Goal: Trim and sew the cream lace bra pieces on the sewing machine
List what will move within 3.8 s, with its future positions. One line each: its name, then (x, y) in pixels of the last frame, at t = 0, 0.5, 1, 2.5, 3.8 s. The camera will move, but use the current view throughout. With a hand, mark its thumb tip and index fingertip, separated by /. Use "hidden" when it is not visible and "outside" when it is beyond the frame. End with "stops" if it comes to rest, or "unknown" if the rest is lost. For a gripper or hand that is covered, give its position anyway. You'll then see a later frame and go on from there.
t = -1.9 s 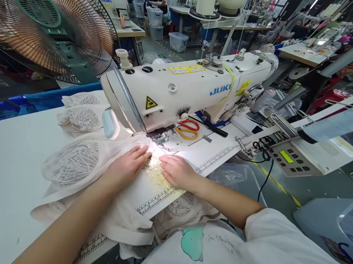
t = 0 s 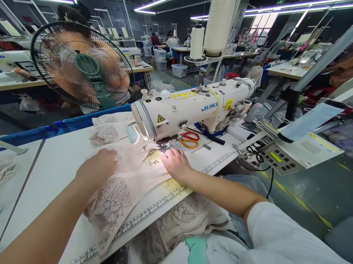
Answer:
cream lace bra: (124, 180) (112, 176) (111, 177) (112, 172) (108, 168)
left hand: (117, 159)/(117, 160) (149, 144)/(146, 149) (158, 166)/(160, 158) (160, 157)/(159, 153) (158, 160)/(163, 156)
right hand: (167, 163)/(164, 165) (156, 181)/(152, 175) (165, 179)/(162, 172) (167, 177)/(166, 169) (169, 173)/(168, 168)

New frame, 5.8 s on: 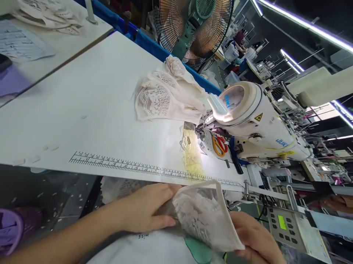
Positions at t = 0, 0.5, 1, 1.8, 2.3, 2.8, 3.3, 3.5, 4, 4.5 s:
cream lace bra: (204, 216) (158, 165) (144, 133) (149, 123) (148, 123) (148, 121) (148, 120) (152, 121) (159, 122) (163, 121)
right hand: (236, 248)/(225, 246) (205, 164)/(200, 162) (193, 142)/(190, 144) (197, 164)/(194, 156) (196, 163)/(194, 155) (194, 162)/(192, 154) (191, 158)/(190, 150) (191, 156)/(189, 148) (198, 156)/(194, 152) (200, 156)/(195, 152)

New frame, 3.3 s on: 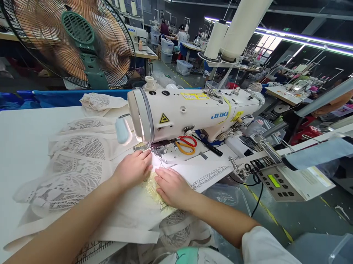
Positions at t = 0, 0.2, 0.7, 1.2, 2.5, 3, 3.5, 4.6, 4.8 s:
cream lace bra: (77, 192) (82, 191) (87, 191) (90, 187) (107, 173) (106, 176) (95, 179) (88, 176) (89, 174)
left hand: (150, 164)/(152, 159) (146, 168)/(152, 167) (151, 179)/(155, 170) (151, 175)/(155, 168) unknown
right hand: (156, 190)/(152, 181) (154, 188)/(150, 179) (159, 185)/(155, 182) (160, 184)/(156, 181) (162, 213)/(157, 216) (168, 171)/(163, 173) (144, 193)/(140, 182) (154, 188)/(153, 178) (154, 189)/(153, 179)

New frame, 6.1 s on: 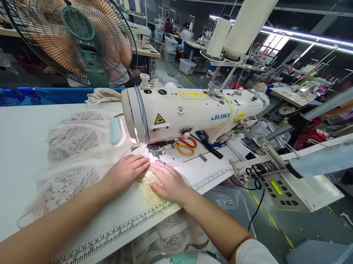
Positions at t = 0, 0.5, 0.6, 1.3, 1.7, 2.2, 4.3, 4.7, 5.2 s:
cream lace bra: (83, 167) (81, 161) (80, 162) (83, 147) (88, 119) stops
cream lace bra: (174, 235) (174, 235) (174, 235) (172, 236) (169, 247) (174, 246) (80, 193) (77, 190) (73, 187)
left hand: (140, 169)/(151, 165) (139, 158)/(147, 158) (139, 157)/(147, 157) (87, 196)/(90, 182) outside/(133, 259) outside (29, 188)/(36, 173) (149, 178)/(153, 169) (150, 166)/(151, 158)
right hand: (148, 186)/(148, 168) (149, 184)/(148, 170) (150, 185)/(147, 172) (180, 214)/(177, 207) (180, 215)/(180, 207) (186, 222)/(186, 214) (150, 171)/(145, 175) (154, 182)/(152, 180) (157, 192)/(153, 184)

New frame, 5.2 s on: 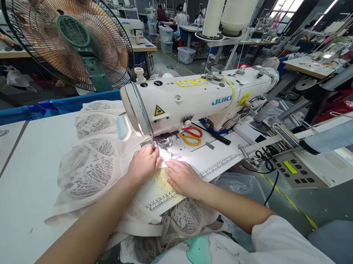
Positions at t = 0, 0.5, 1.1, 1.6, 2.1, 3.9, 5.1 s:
cream lace bra: (97, 180) (95, 176) (96, 174) (96, 174) (100, 170) (108, 190) (102, 173)
left hand: (159, 157)/(159, 150) (157, 155)/(159, 150) (154, 151)/(157, 148) (154, 170)/(159, 162) (149, 164)/(156, 158) (95, 159)/(89, 167) (155, 158)/(157, 151)
right hand: (168, 180)/(164, 173) (166, 182)/(163, 173) (158, 179)/(157, 169) (162, 179)/(160, 171) (171, 175)/(169, 168) (165, 160)/(164, 165) (161, 176)/(159, 166)

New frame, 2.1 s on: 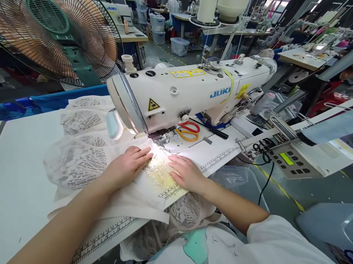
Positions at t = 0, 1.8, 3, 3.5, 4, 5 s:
cream lace bra: (91, 172) (102, 192) (94, 175) (93, 172) (93, 172) (91, 159)
left hand: (146, 162)/(153, 156) (85, 161)/(79, 170) (151, 156)/(153, 149) (152, 155)/(153, 149) (151, 154)/(153, 148) (147, 158)/(155, 154)
right hand: (170, 172)/(167, 166) (163, 158)/(161, 163) (159, 174)/(156, 164) (160, 172)/(158, 164) (161, 171)/(158, 164) (159, 169)/(157, 160)

